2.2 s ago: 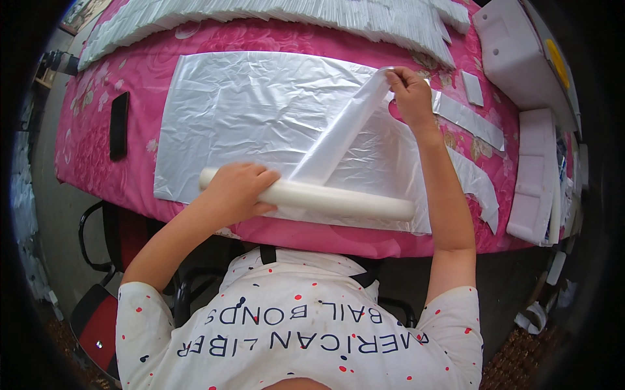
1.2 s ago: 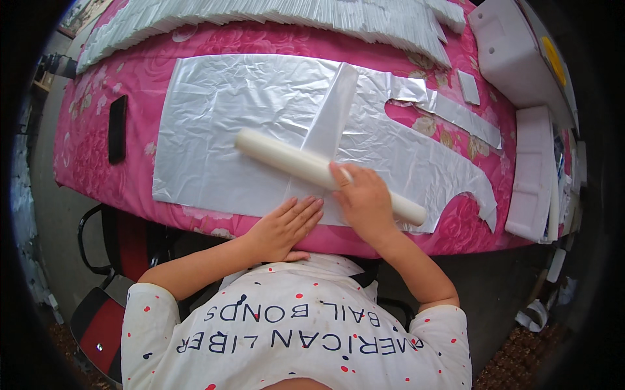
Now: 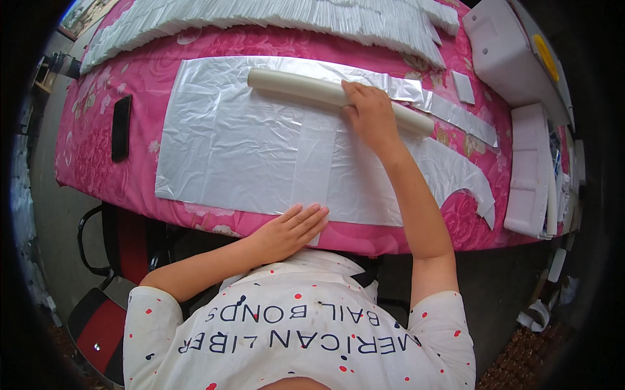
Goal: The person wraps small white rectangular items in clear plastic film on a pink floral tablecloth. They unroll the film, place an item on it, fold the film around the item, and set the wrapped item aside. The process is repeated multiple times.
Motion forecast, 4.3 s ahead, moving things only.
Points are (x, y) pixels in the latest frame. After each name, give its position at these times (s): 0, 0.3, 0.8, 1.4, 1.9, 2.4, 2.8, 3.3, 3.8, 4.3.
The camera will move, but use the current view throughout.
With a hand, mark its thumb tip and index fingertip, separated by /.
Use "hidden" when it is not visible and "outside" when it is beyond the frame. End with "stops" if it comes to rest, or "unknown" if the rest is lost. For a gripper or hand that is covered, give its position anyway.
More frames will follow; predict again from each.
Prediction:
folded translucent white plastic bag: (314, 156) (312, 165) (314, 179) (320, 139) (321, 139) (321, 140) (311, 176) (309, 153) (319, 154) (315, 178)
left hand: (302, 243)/(323, 219) (291, 246)/(307, 227) (290, 220)/(310, 195) (305, 183)/(302, 144) (315, 186)/(314, 150) (302, 173)/(314, 152) (288, 206)/(309, 185) (296, 162)/(279, 130) (333, 182)/(316, 129) (320, 219)/(314, 160)
right hand: (348, 109)/(344, 84) (344, 152)/(327, 131) (327, 197)/(315, 182) (329, 158)/(331, 168) (332, 171)/(337, 149) (336, 162)/(324, 147) (329, 195)/(317, 186) (320, 156)/(328, 169) (323, 157)/(327, 169) (346, 195)/(355, 192)

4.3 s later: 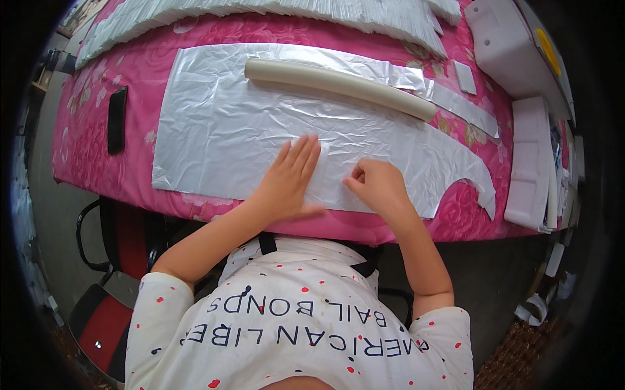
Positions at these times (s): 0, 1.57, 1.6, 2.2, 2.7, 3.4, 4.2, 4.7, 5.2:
white plastic rolling tube: (342, 84) (353, 90) (353, 90) (336, 138) (357, 149) (370, 158) (390, 161) (362, 159) (365, 163)
folded translucent white plastic bag: (314, 166) (467, 79) stops
translucent white plastic bag with handles: (284, 125) (284, 125) (284, 125) (284, 125) (284, 125) (339, 132) (301, 139) (283, 123) (286, 122)
left hand: (321, 207)/(314, 147) (299, 204)/(313, 180) (302, 204)/(316, 179) (337, 186)/(333, 133) (353, 202)/(360, 151) (360, 210)/(373, 167) (278, 154)/(280, 152) (234, 125)/(241, 101) (341, 163)/(347, 130)
right hand: (347, 183)/(356, 180) (414, 113)/(418, 89) (406, 116)/(410, 92) (381, 198)/(390, 170) (427, 191)/(441, 171) (479, 186)/(483, 180) (350, 230)/(354, 208) (336, 243)/(351, 238) (342, 236)/(354, 239)

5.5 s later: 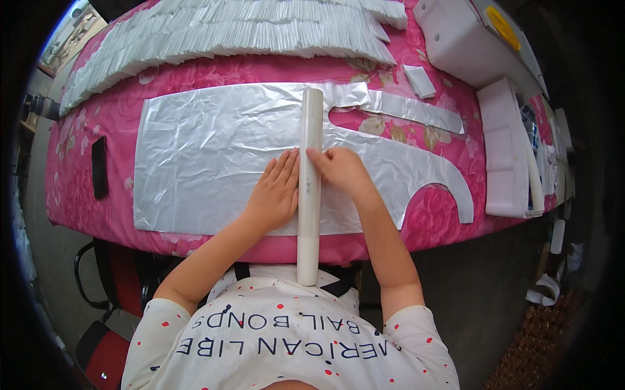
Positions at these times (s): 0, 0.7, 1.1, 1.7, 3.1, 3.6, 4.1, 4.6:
white plastic rolling tube: (311, 185) (311, 185) (311, 185) (311, 185) (169, 181) (160, 173) (228, 167) (253, 234)
translucent white plastic bag with handles: (241, 158) (242, 157) (230, 160) (222, 153) (158, 173) (151, 162) (224, 145) (273, 198)
right hand: (310, 153)/(322, 170) (469, 85)/(462, 72) (191, 120)/(193, 108) (203, 220)/(192, 186) (181, 201)/(163, 176) (141, 170)/(159, 135) (204, 154)/(222, 142) (327, 118)/(325, 121)

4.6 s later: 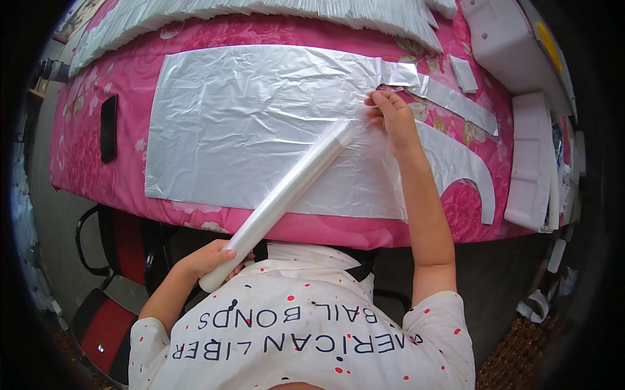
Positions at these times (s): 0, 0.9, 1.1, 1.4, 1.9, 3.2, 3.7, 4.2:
white plastic rolling tube: (275, 209) (267, 230) (265, 250) (308, 214) (316, 179) (336, 141) (344, 94) (344, 94)
translucent white plastic bag with handles: (308, 174) (367, 157) (399, 148) (339, 151) (333, 139) (313, 161) (313, 162) (313, 176)
left hand: (235, 252)/(251, 257) (224, 269)/(235, 262) (216, 281)/(224, 268) (251, 228)/(256, 195) (295, 249)/(308, 202) (301, 232)/(322, 216) (287, 240)/(307, 227) (288, 218)/(308, 193)
right hand: (372, 94)/(367, 97) (435, 106)/(432, 112) (457, 111)/(453, 116) (396, 96)/(395, 100) (372, 84)/(376, 81) (344, 152)/(338, 128) (341, 167)/(323, 146) (327, 200)/(317, 184)

